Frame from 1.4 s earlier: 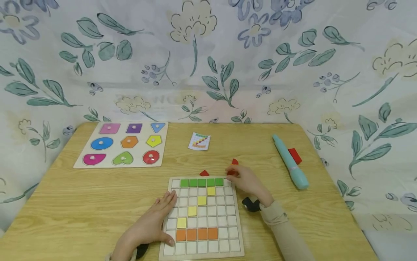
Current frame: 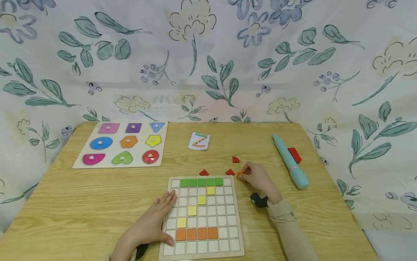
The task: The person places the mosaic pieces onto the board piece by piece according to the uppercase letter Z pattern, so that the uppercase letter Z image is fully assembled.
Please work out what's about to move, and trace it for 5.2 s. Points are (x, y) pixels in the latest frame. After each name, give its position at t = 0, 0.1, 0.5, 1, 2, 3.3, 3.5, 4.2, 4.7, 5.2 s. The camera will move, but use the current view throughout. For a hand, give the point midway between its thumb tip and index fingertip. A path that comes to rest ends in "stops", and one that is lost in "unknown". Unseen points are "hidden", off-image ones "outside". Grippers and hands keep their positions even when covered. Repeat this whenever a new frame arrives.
orange square tile: (240, 175) (238, 179) (223, 225) (223, 232) stops
red quarter-circle tile: (247, 178) (247, 178) (247, 178) (247, 178) (239, 177) (219, 190) stops
red quarter-circle tile: (230, 173) (230, 173) (230, 173) (230, 173) (230, 173) (229, 173) (229, 172) (229, 170) (217, 194) (210, 201)
right hand: (236, 176) (234, 180) (220, 222) (219, 222) (236, 177) (227, 170) (226, 171) (226, 172) (212, 191) (206, 198)

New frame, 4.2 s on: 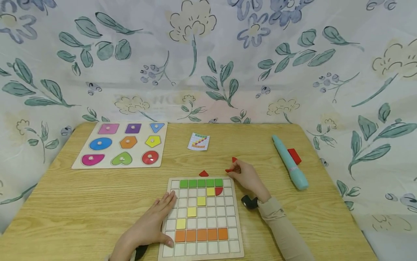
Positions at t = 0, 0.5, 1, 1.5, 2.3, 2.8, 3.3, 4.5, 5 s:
red quarter-circle tile: (229, 170) (217, 195) (210, 202) stops
red quarter-circle tile: (204, 173) (204, 173) (204, 173) (204, 173) (205, 174) (209, 175) (204, 213) (201, 211) (201, 211)
right hand: (225, 173) (212, 192) (206, 199) (205, 175) (202, 173) (206, 177) (199, 210) (230, 156) (229, 161)

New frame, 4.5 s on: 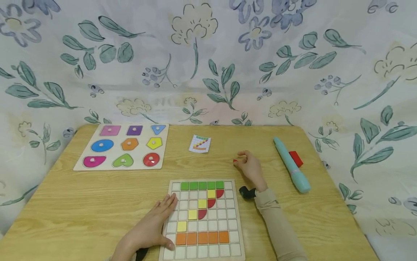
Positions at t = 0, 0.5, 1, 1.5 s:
red quarter-circle tile: (235, 162) (237, 162) (228, 174) (198, 221)
right hand: (231, 158) (230, 163) (223, 176) (193, 224)

